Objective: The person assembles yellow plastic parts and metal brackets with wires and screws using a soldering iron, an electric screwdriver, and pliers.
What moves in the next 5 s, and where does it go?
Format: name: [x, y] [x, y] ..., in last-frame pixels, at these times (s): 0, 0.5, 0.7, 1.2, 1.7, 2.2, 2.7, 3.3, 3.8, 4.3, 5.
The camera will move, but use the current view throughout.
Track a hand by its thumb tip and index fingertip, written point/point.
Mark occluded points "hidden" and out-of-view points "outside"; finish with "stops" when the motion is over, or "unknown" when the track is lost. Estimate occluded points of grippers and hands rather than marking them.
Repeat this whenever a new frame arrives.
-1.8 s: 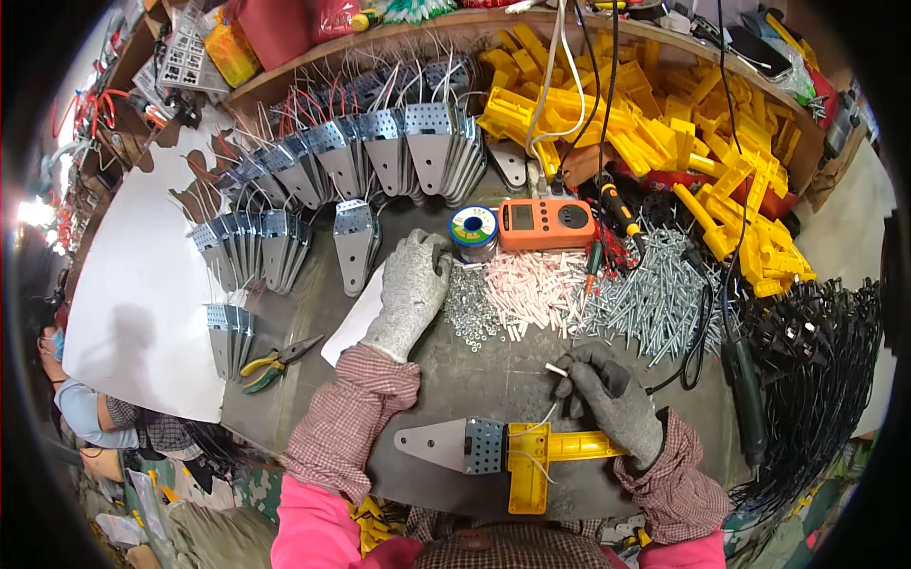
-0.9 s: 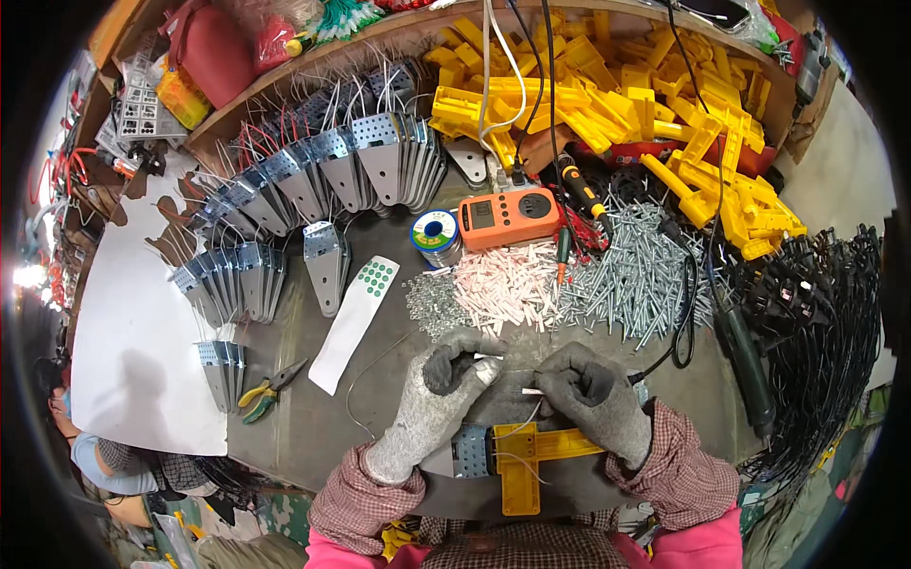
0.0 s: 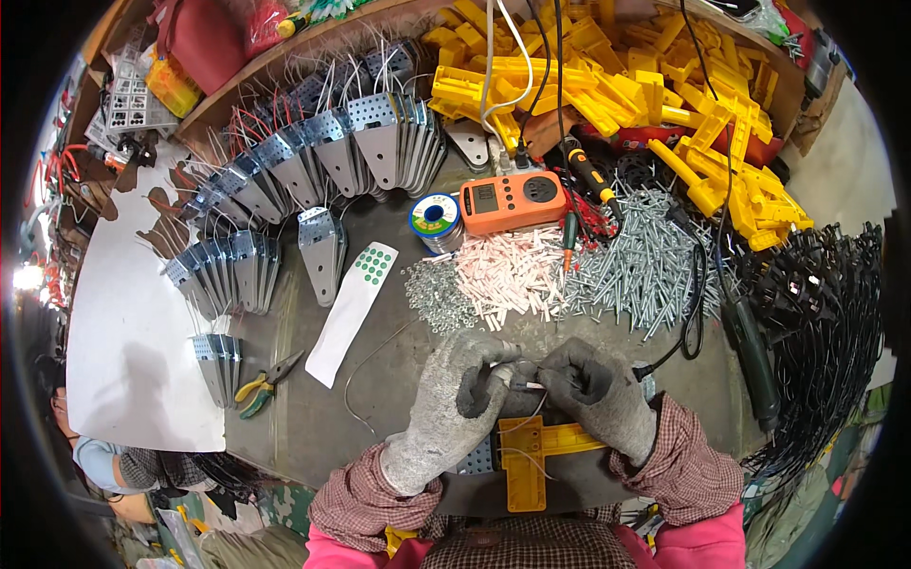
yellow handle with metal heating plate: [503, 450] [503, 450] [503, 450] [503, 450] [503, 450] [503, 450] [503, 450] [503, 450] [503, 450] [550, 444] [534, 442]
black power cord: [682, 339] [683, 338] [683, 338] [678, 339] [680, 344] [690, 339] [682, 339] [700, 347] [687, 351] [685, 351] [672, 355]
small white insulating sleeve: [535, 385] [537, 388] [538, 391] [544, 357] [543, 352] hidden hidden hidden hidden hidden hidden
small white insulating sleeve: [500, 364] [504, 366] [510, 368] [524, 371] hidden hidden hidden hidden hidden hidden hidden
left hand: [503, 369]/[509, 356] [519, 382]/[526, 366] [526, 382]/[533, 367] [532, 385]/[531, 350] [506, 349]/[515, 354] [431, 432]/[412, 409] [567, 259]/[548, 256] [547, 377]/[542, 374] [526, 388]/[531, 378] [539, 446]/[538, 430] [535, 412]/[531, 378]
right hand: [550, 389]/[546, 374] [551, 382]/[543, 375] [552, 377]/[545, 372] [568, 376]/[554, 312] [545, 379]/[538, 365] [583, 367]/[564, 345] [579, 339]/[553, 328] [589, 340]/[575, 340] [571, 381]/[565, 370] [559, 392]/[558, 389] [572, 368]/[566, 373]

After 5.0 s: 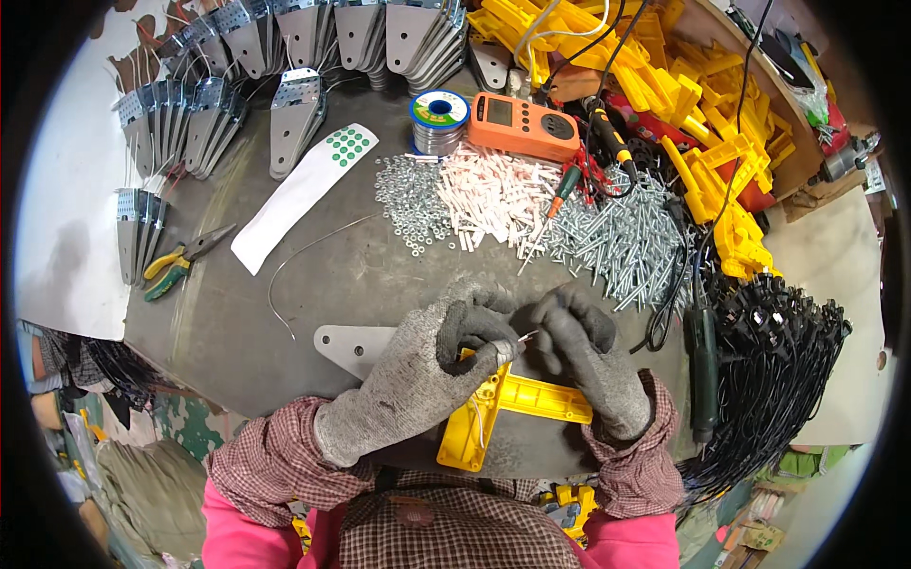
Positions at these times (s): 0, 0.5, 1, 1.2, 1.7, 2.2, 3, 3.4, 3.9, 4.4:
yellow handle with metal heating plate: [491, 388] [488, 390] [487, 393] [490, 393] [477, 407] [475, 417] [459, 448] [483, 410] [491, 406] [493, 399]
left hand: [500, 352]/[500, 313] [513, 359]/[514, 343] [512, 353]/[514, 333] [510, 354]/[513, 333] [514, 380]/[519, 339] [510, 372]/[528, 289] [510, 388]/[584, 350] [502, 368]/[544, 309] [492, 364]/[559, 316] [452, 407]/[486, 385]
right hand: [550, 313]/[535, 319] [539, 327]/[530, 322] [529, 345]/[528, 333] [527, 348]/[527, 338] [523, 353]/[523, 347] [527, 368]/[524, 364] [520, 380]/[524, 359] [522, 374]/[526, 356] [522, 361]/[518, 344] [523, 349]/[517, 342]

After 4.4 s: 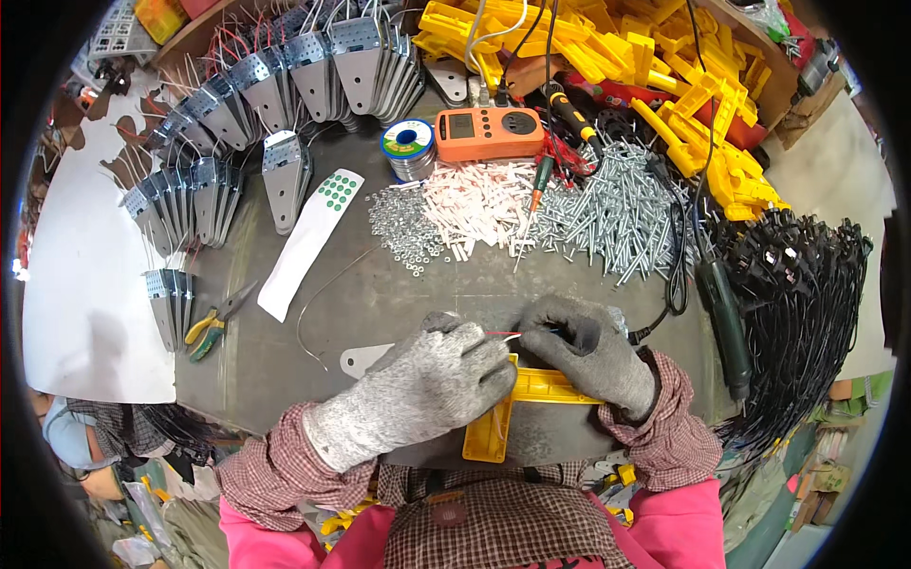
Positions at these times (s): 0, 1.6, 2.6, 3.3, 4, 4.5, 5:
yellow handle with metal heating plate: [510, 391] [506, 398] [491, 443] [499, 411] [506, 404] [501, 398] [472, 382]
black power cord: [673, 292] [660, 298] [657, 295] [644, 299] [656, 296] [655, 296] [605, 338]
left hand: [473, 405]/[501, 380] [516, 375]/[522, 358] [500, 378]/[521, 373] [514, 374]/[513, 340] [493, 374]/[511, 339] [494, 369]/[511, 333] [306, 373]/[320, 351]
right hand: [529, 340]/[525, 335] [543, 343]/[534, 340] [530, 365]/[528, 347] [534, 364]/[536, 363] [523, 371]/[525, 359] [527, 363]/[525, 345] [614, 217]/[609, 182]

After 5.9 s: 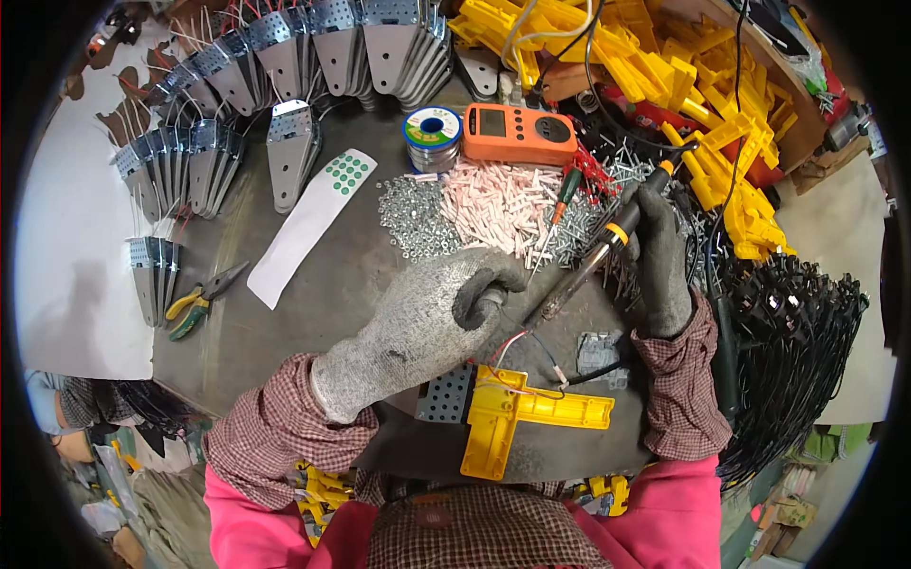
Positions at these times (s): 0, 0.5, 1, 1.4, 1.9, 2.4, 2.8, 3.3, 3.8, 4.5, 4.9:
yellow handle with metal heating plate: [477, 395] [477, 395] [477, 395] [477, 395] [477, 395] [477, 395] [477, 395] [516, 412] [496, 424] [515, 408] [516, 410]
black power cord: [615, 367] [615, 367] [615, 367] [615, 367] [615, 367] [615, 367] [615, 367] [615, 367] [642, 365] [672, 328] [667, 327]
black and yellow soldering iron: [618, 230] [608, 232] [606, 232] [637, 233] [614, 258] [615, 255] [716, 184] [658, 162] [595, 124] stops
strand of solder wire: [520, 292] [515, 318] [517, 319] [529, 340] [544, 369] [410, 339] [316, 312] [321, 275] stops
small white insulating sleeve: [559, 376] [559, 376] [559, 376] [559, 376] [559, 376] [559, 376] [559, 376] [559, 376] [553, 375] [543, 374] [537, 377]
left hand: [492, 301]/[509, 284] [495, 302]/[514, 288] [501, 305]/[520, 286] [482, 336]/[513, 294] [500, 376]/[538, 333] [487, 378]/[527, 332] [285, 341]/[306, 316] [489, 415]/[508, 398] [572, 393]/[584, 352] [505, 397]/[507, 371] [502, 406]/[517, 372]
right hand: [645, 190]/[618, 207] [639, 187]/[613, 200] [637, 186]/[613, 200] [664, 185]/[642, 195] [639, 197]/[614, 214] [646, 195]/[624, 210] [764, 189]/[740, 173] [660, 188]/[660, 161] [624, 205]/[622, 157] [564, 386]/[550, 384] [552, 381]/[544, 390]

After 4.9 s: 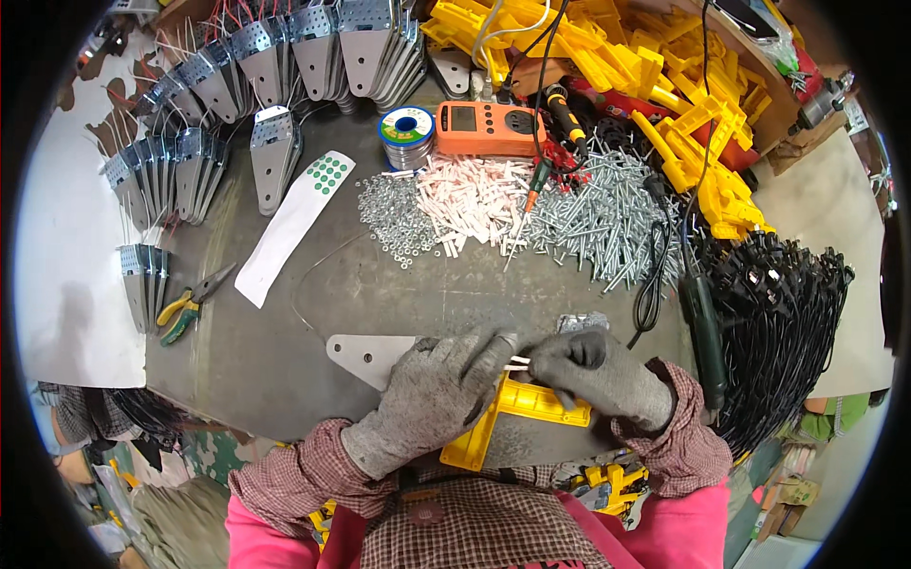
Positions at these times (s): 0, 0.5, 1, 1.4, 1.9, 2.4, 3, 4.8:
yellow handle with metal heating plate: [501, 394] [491, 396] [491, 396] [484, 379] [491, 376] [476, 374] [496, 370] [479, 348]
black power cord: [645, 304] [648, 304] [654, 306] [660, 304] [656, 305] [628, 366] stops
small green and orange screwdriver: [532, 192] [532, 192] [532, 192] [532, 192] [532, 192] [532, 192] [553, 214] [552, 213]
small white insulating sleeve: [520, 360] [511, 332] [511, 333] [516, 330] [519, 325] [521, 313] stops
left hand: [488, 391]/[500, 356] [469, 407]/[483, 379] [464, 418]/[481, 400] [461, 402]/[479, 378] [457, 406]/[483, 379] [464, 379]/[478, 359] [474, 387]/[492, 370] [472, 410]/[474, 359]
right hand: [535, 363]/[528, 374] [527, 324]/[530, 325] [531, 372]/[515, 336] [527, 324]/[516, 343] [508, 342]/[502, 337] [573, 220]/[555, 190] [572, 237]/[565, 214] [585, 266]/[595, 237]

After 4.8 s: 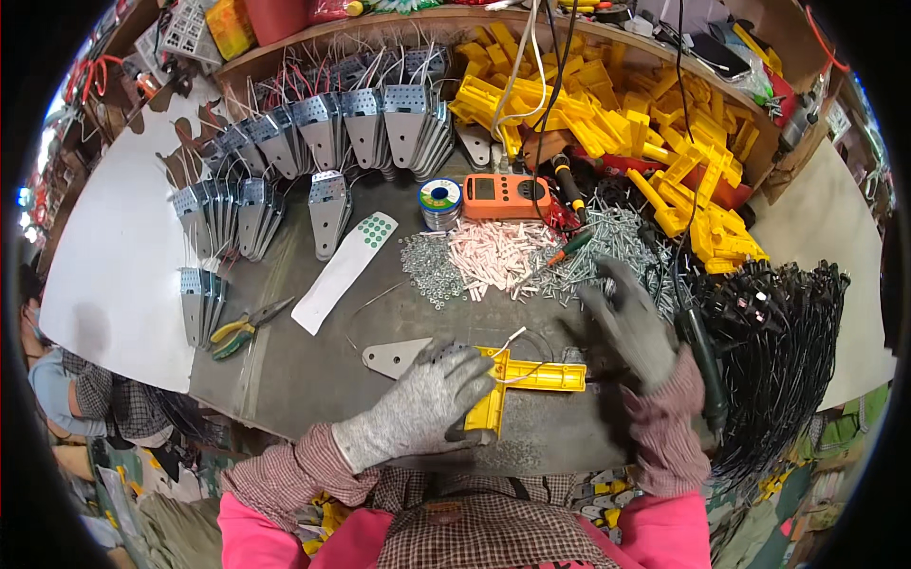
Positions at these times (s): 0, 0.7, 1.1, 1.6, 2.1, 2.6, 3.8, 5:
yellow handle with metal heating plate: [495, 371] [510, 374] [476, 368] [470, 375] [469, 377] [464, 374] stops
black power cord: [598, 376] [629, 336] stops
left hand: [488, 423]/[491, 379] [489, 394]/[498, 368] [483, 418]/[507, 394] [489, 445]/[504, 407] stops
right hand: [583, 306]/[593, 283] [595, 388]/[592, 370] [587, 390]/[577, 371] [523, 390]/[503, 370] [525, 392]/[483, 364] [617, 183]/[609, 178] [637, 143]/[634, 132] [722, 268]/[707, 255]

